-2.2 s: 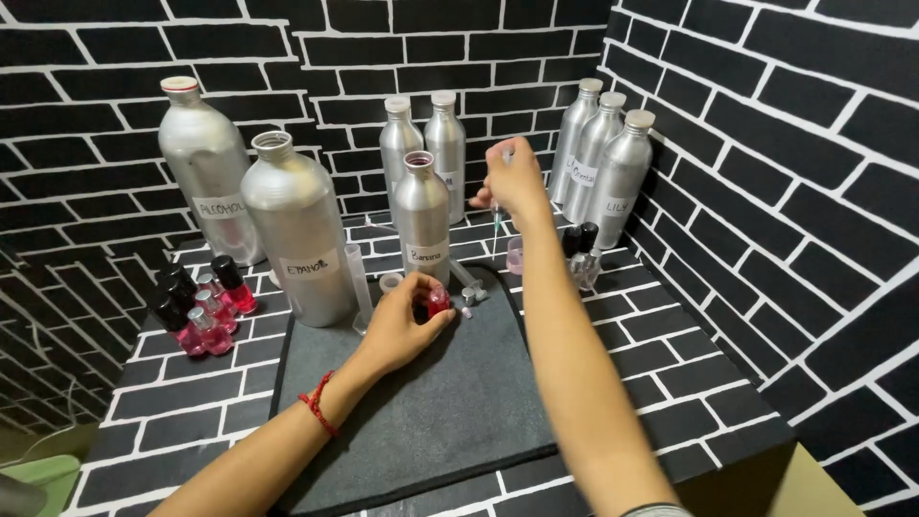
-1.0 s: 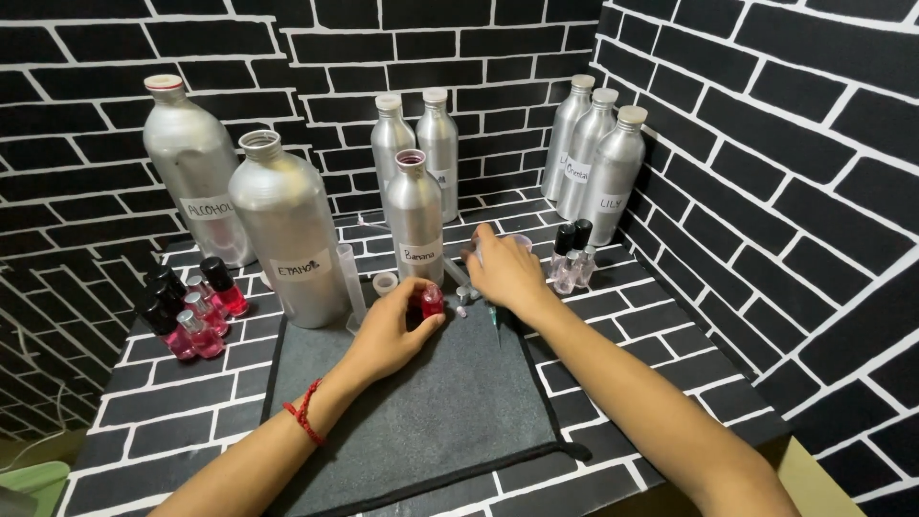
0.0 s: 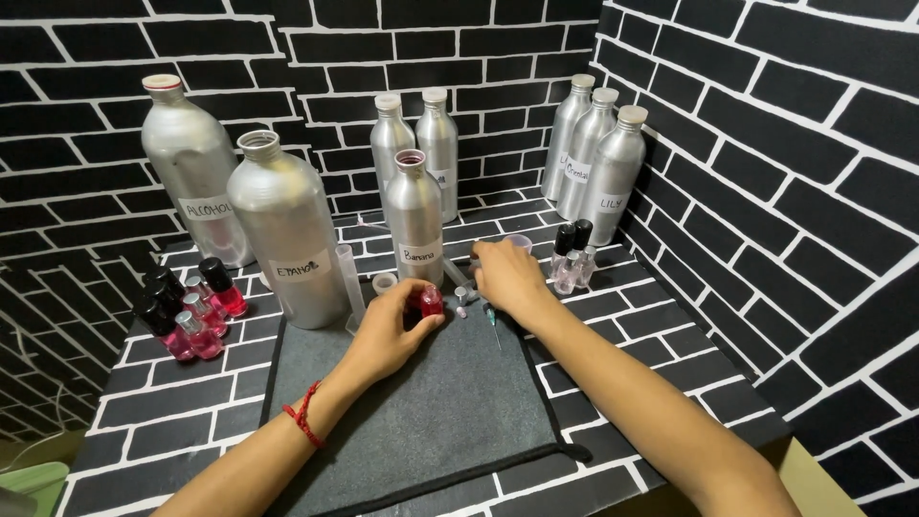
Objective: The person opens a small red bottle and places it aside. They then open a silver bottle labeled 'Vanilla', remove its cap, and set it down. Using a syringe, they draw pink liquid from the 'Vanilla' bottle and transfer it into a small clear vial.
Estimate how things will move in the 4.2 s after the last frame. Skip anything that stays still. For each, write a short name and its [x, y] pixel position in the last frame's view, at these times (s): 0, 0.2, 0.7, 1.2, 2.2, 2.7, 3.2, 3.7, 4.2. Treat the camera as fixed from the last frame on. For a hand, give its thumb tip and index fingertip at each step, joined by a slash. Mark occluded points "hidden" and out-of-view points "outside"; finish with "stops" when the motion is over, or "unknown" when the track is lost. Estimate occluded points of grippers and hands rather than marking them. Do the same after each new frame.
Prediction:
small clear roller-ball insert: [461, 312] [461, 312] [461, 312] [460, 313] [463, 302] [458, 289] [437, 281] [440, 286] [444, 287]
right hand: [482, 271]/[478, 262] [482, 267]/[476, 258] [465, 297]/[464, 294] [463, 322]/[460, 316] [470, 321]/[467, 314] [460, 291]/[458, 287] [442, 283]/[440, 282] stops

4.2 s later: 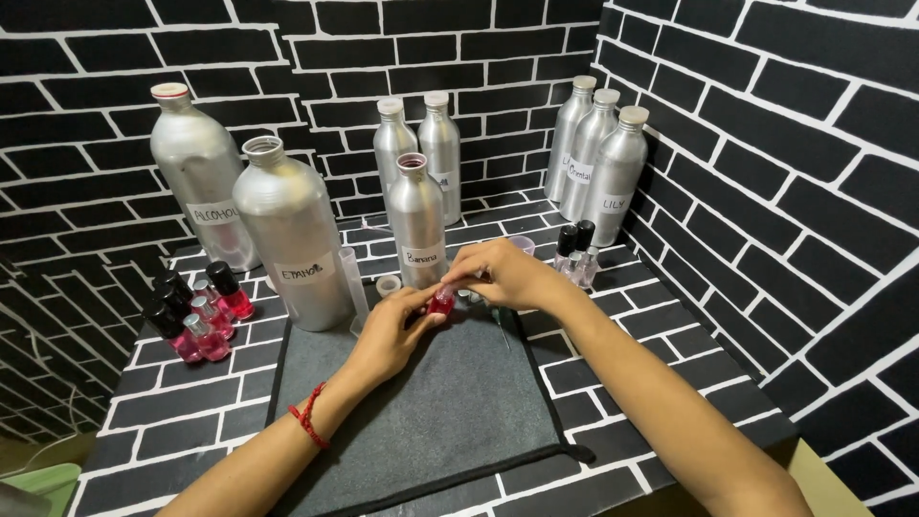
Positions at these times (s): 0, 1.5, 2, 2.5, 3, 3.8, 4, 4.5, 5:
left hand: [445, 319]/[446, 285] [445, 320]/[444, 297] [441, 320]/[440, 298] [443, 321]/[440, 300] [447, 321]/[441, 297] [446, 313]/[436, 297] [447, 317]/[437, 297] [439, 286]/[437, 284] [443, 287]/[438, 291]
right hand: [450, 288]/[447, 290] [452, 293]/[452, 293] [448, 298]/[447, 293] [446, 296]/[441, 290] [445, 292]/[445, 292] [456, 272]/[448, 259] [464, 302]/[455, 292] [465, 315]/[467, 306] [464, 314]/[466, 306]

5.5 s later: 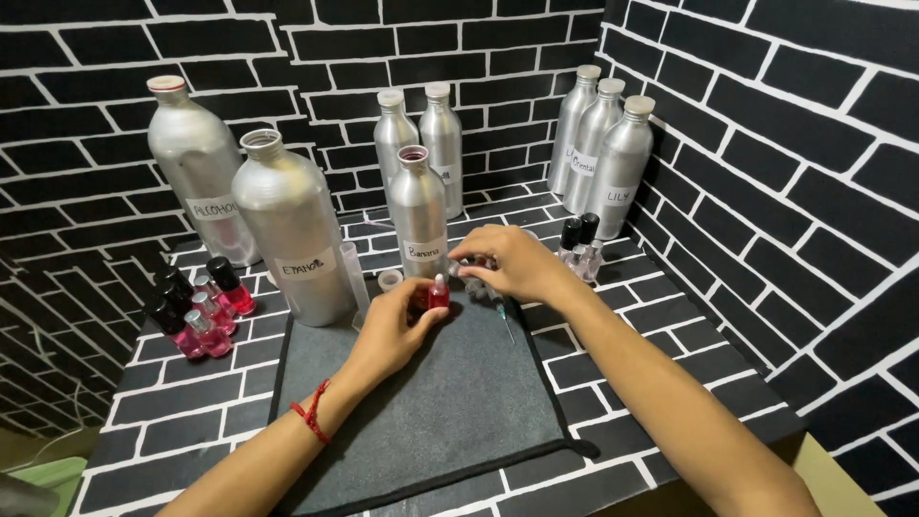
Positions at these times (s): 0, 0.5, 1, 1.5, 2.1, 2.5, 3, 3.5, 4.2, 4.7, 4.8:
small glass bottle of red liquid: [439, 297] [437, 291] [434, 289] [435, 287] [439, 292] [437, 288] [436, 281] [387, 259] [282, 320] [269, 316] [270, 316]
small silver cap: [454, 267] [456, 279] [455, 279] [454, 272] [452, 279] [447, 269] [453, 262] [386, 228] [277, 304] [261, 301] hidden
left hand: [447, 312]/[437, 286] [441, 301]/[445, 273] [445, 303]/[442, 275] [445, 296]/[446, 269] [455, 305]/[443, 265] [451, 301]/[426, 255] [448, 293]/[434, 256] [401, 272]/[363, 213] [293, 330]/[271, 296] [275, 330]/[259, 282] [278, 330]/[265, 282]
right hand: [460, 272]/[454, 260] [452, 266]/[466, 274] [451, 265]/[471, 294] [450, 269]/[459, 281] [439, 263]/[463, 287] [441, 274]/[451, 265] [442, 269]/[441, 261] [455, 236]/[450, 244] [452, 253]/[450, 252] stops

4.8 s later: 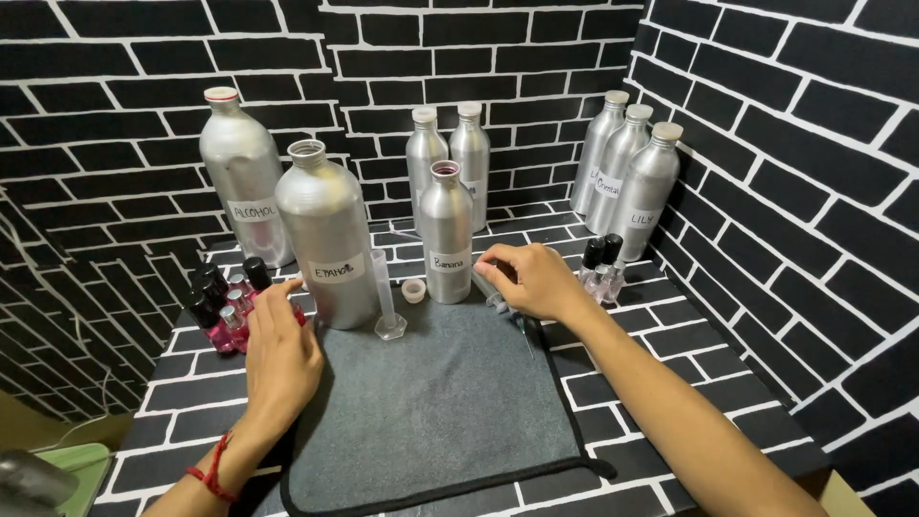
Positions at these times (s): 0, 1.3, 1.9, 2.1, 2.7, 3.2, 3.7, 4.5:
small glass bottle of red liquid: [299, 317] [302, 307] [293, 302] stops
translucent white screw cap: [414, 290] [414, 290] [414, 290] [414, 290] [414, 290] hidden hidden [422, 207]
left hand: [305, 331]/[297, 285] [300, 300]/[299, 285] [296, 297]/[293, 279] [299, 298]/[291, 254] [336, 246]/[241, 196] [404, 304]/[421, 286] [418, 305]/[415, 302] [427, 216]/[425, 191]
right hand: [478, 271]/[478, 270] [478, 277]/[481, 280] [482, 282]/[484, 287] [482, 281]/[485, 288] [486, 278]/[487, 282] [492, 279]/[492, 275] [491, 276]/[490, 264] [490, 278]/[495, 268]

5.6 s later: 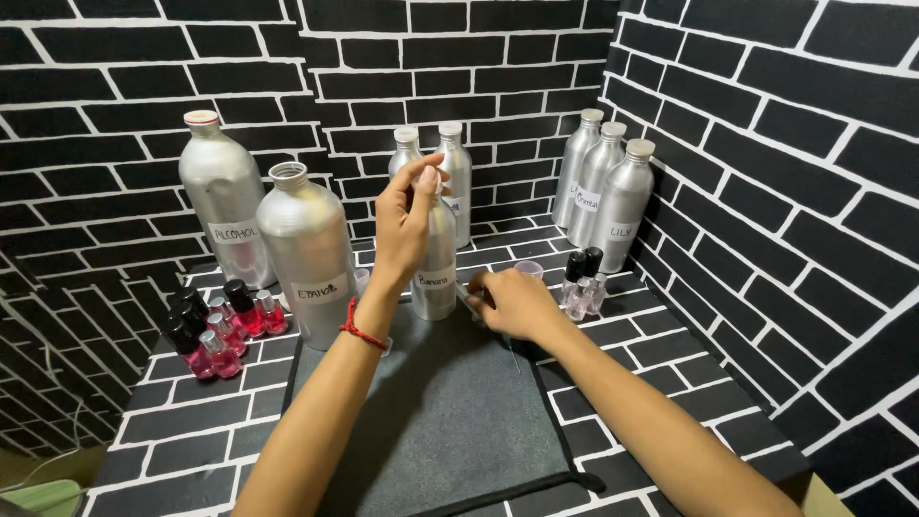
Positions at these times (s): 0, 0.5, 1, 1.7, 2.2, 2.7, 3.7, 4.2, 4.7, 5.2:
left hand: [431, 170]/[444, 154] [445, 177]/[426, 171] [435, 177]/[425, 174] [449, 176]/[431, 173] [443, 180]/[424, 175] [453, 180]/[431, 166] [430, 179]/[433, 176] [433, 177]/[428, 168] [431, 174]/[439, 175] [433, 175]/[436, 175]

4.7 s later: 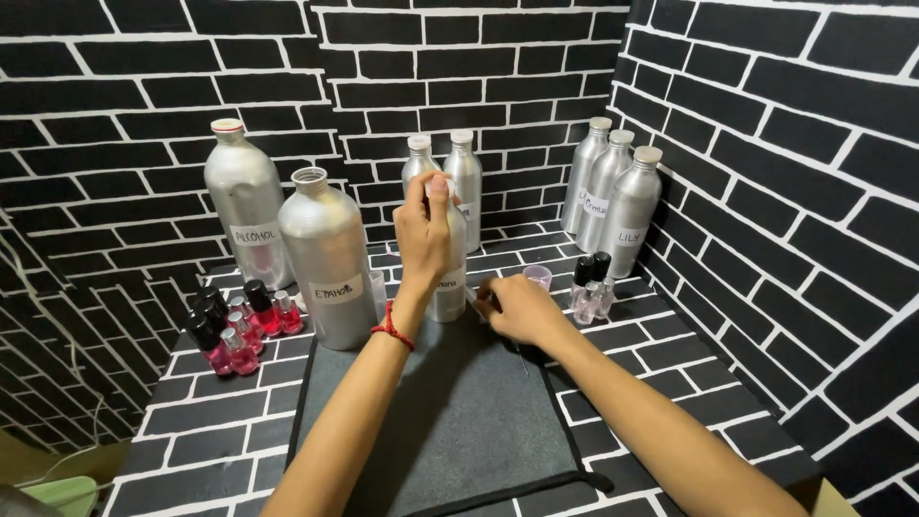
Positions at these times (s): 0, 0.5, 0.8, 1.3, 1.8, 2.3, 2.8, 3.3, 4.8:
silver bottle labeled Banana: [451, 256] [451, 256] [451, 256] [451, 256] [448, 253] [462, 190] [498, 208] [500, 214] [555, 191]
translucent white screw cap: [438, 184] [435, 188] [437, 188] [435, 187] [442, 188] [452, 115] [496, 146] [504, 154] [565, 133]
left hand: [443, 180]/[451, 181] [445, 180]/[447, 181] [459, 187]/[437, 183] [446, 180]/[448, 180] [463, 200]/[433, 191] [484, 142]/[450, 126] [522, 166]/[494, 154] [514, 236]/[481, 202] [554, 229]/[542, 198]
right hand: [478, 310]/[480, 303] [477, 310]/[477, 305] [476, 309]/[477, 303] [465, 312]/[471, 287] [471, 302]/[487, 287] [511, 277]/[509, 246] [507, 286]/[511, 256] [504, 301]/[513, 264] [520, 297]/[528, 265]

